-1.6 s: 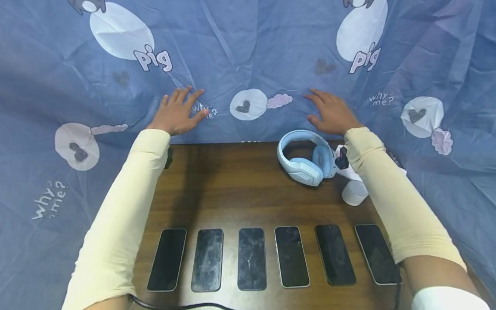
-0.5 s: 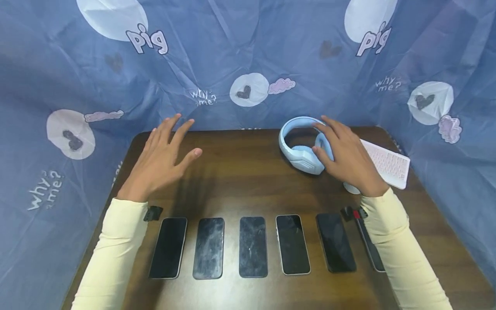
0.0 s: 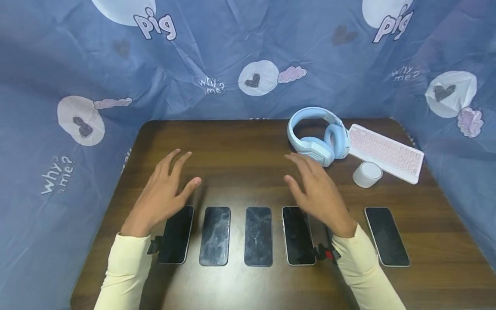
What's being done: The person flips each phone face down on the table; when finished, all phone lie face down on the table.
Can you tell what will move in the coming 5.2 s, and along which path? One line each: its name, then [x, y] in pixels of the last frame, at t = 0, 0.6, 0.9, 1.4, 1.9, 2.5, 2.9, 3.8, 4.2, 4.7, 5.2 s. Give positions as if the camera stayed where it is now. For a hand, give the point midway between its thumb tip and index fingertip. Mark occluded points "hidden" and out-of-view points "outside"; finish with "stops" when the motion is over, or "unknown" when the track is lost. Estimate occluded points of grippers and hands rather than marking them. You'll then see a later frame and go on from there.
white smartphone: [177, 235] [177, 235] [177, 235] [177, 235] [178, 234] [178, 234] [179, 234] [170, 228] stops
left hand: [195, 166] [178, 199] [172, 214] [175, 221] [183, 226] [182, 226] [181, 227] [170, 228] [164, 231] [159, 231] [157, 230]
right hand: [282, 166] [211, 210] [193, 226] [188, 234] [187, 235] [186, 236] [185, 236] [183, 230] stops

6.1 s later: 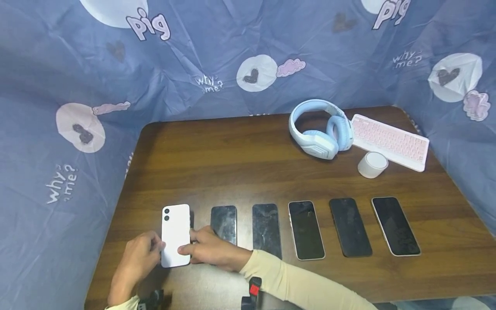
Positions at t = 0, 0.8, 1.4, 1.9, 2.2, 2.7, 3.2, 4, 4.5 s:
left hand: [165, 242] [170, 243] [168, 242] [168, 242] [169, 239] [207, 223] [216, 228] [221, 232] [222, 227]
right hand: [179, 243] [184, 247] [191, 248] [188, 245] [198, 229] [221, 222] [221, 223] [230, 207] [226, 209]

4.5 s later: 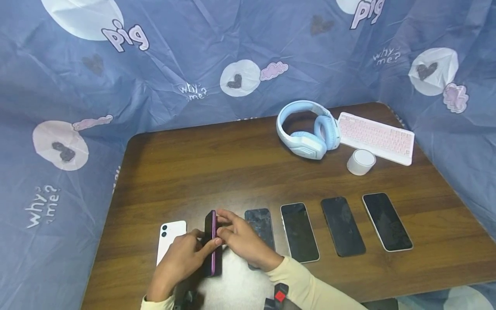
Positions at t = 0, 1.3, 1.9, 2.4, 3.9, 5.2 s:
pink smartphone: [212, 243] [200, 240] [205, 240] [209, 241] stops
left hand: [214, 235] [192, 235] [196, 236] [200, 237] [247, 251] [251, 248]
right hand: [216, 216] [212, 229] [216, 225] [218, 226] [264, 227] [263, 222]

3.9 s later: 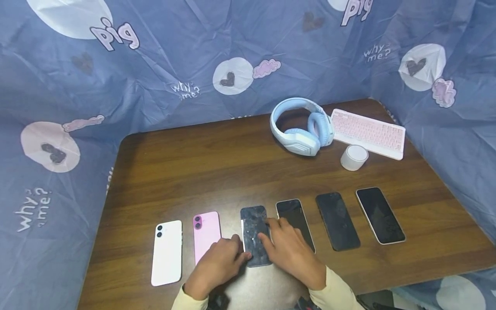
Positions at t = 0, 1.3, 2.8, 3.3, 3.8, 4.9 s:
blue smartphone: [256, 236] [255, 233] [242, 234] [244, 229] [249, 231] [251, 234]
left hand: [243, 248] [247, 246] [237, 231] [235, 226] [235, 231] [236, 234]

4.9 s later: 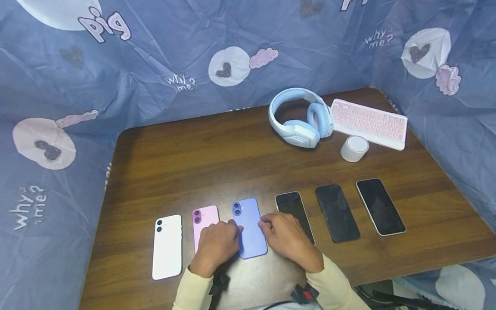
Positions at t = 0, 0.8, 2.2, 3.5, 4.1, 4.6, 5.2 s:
white smartphone: [295, 220] [295, 220] [294, 221] [296, 216] [292, 219] [294, 217] [294, 209]
left hand: [235, 228] [264, 226] [277, 229] [285, 208] [288, 203] [286, 202] [290, 204]
right hand: [258, 219] [302, 211] [297, 211] [297, 207] [295, 212] [295, 212] [305, 197]

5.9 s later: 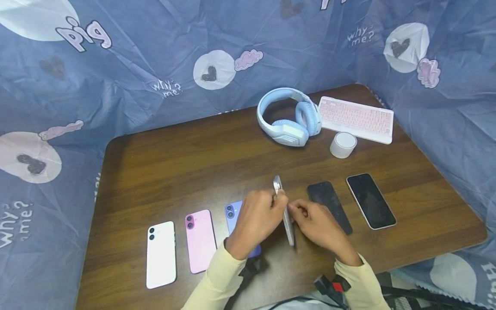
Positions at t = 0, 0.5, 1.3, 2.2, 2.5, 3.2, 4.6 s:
left hand: [275, 200] [266, 194] [264, 195] [266, 204] [267, 205] [266, 210] [263, 210]
right hand: [285, 207] [286, 210] [288, 212] [290, 213] [291, 214] [292, 212] [323, 207]

